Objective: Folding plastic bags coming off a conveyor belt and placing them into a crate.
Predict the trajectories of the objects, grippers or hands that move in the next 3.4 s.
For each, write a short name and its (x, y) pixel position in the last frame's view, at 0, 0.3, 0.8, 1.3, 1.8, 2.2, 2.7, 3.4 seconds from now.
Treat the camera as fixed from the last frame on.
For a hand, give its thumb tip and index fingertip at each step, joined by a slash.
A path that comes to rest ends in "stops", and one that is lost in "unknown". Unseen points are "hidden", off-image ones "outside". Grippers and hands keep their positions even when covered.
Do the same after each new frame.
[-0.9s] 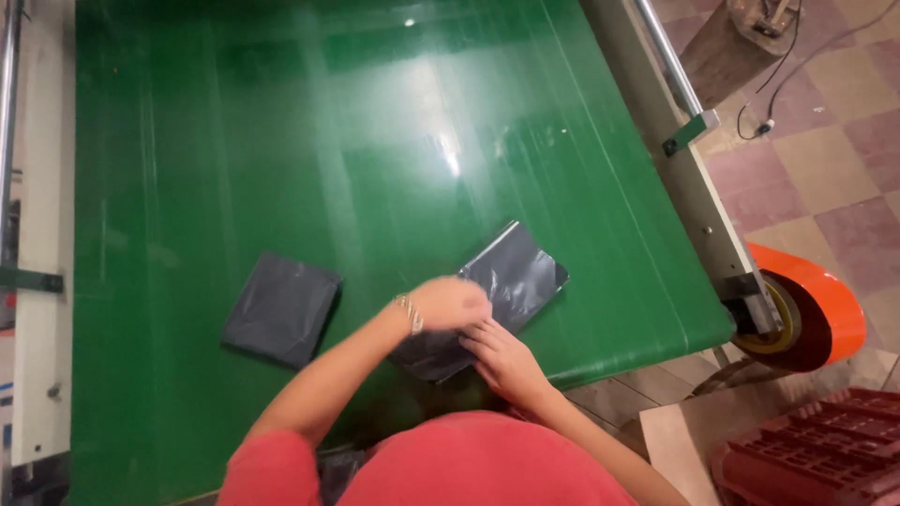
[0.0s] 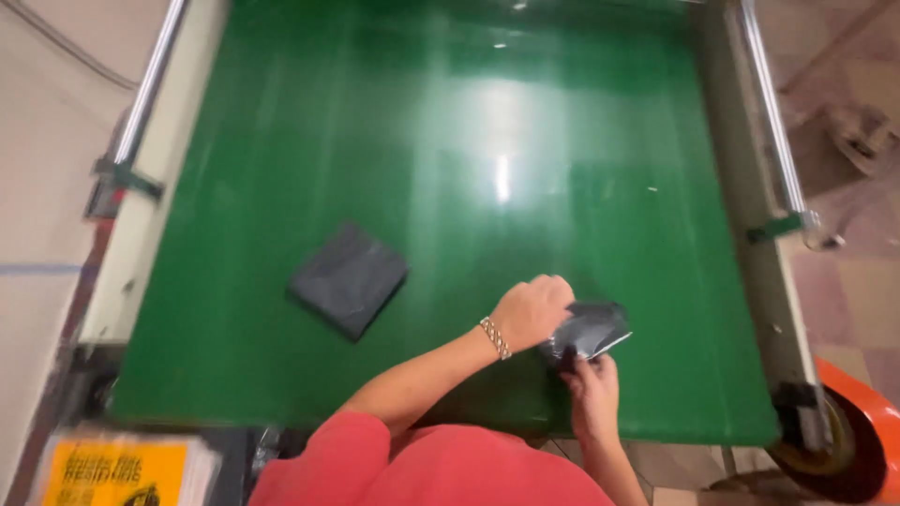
black plastic bag: (585, 335) (452, 299) (365, 272) (365, 290) outside outside outside outside
black plastic bag: (349, 280) (349, 280) (346, 266) (361, 281) outside outside outside outside
left hand: (567, 310)/(559, 301) (412, 287)/(393, 279) (344, 244)/(326, 241) (354, 266)/(337, 252) outside outside outside outside
right hand: (575, 356)/(587, 359) (456, 320)/(469, 303) (371, 288)/(390, 280) (376, 296)/(418, 254) outside outside outside outside

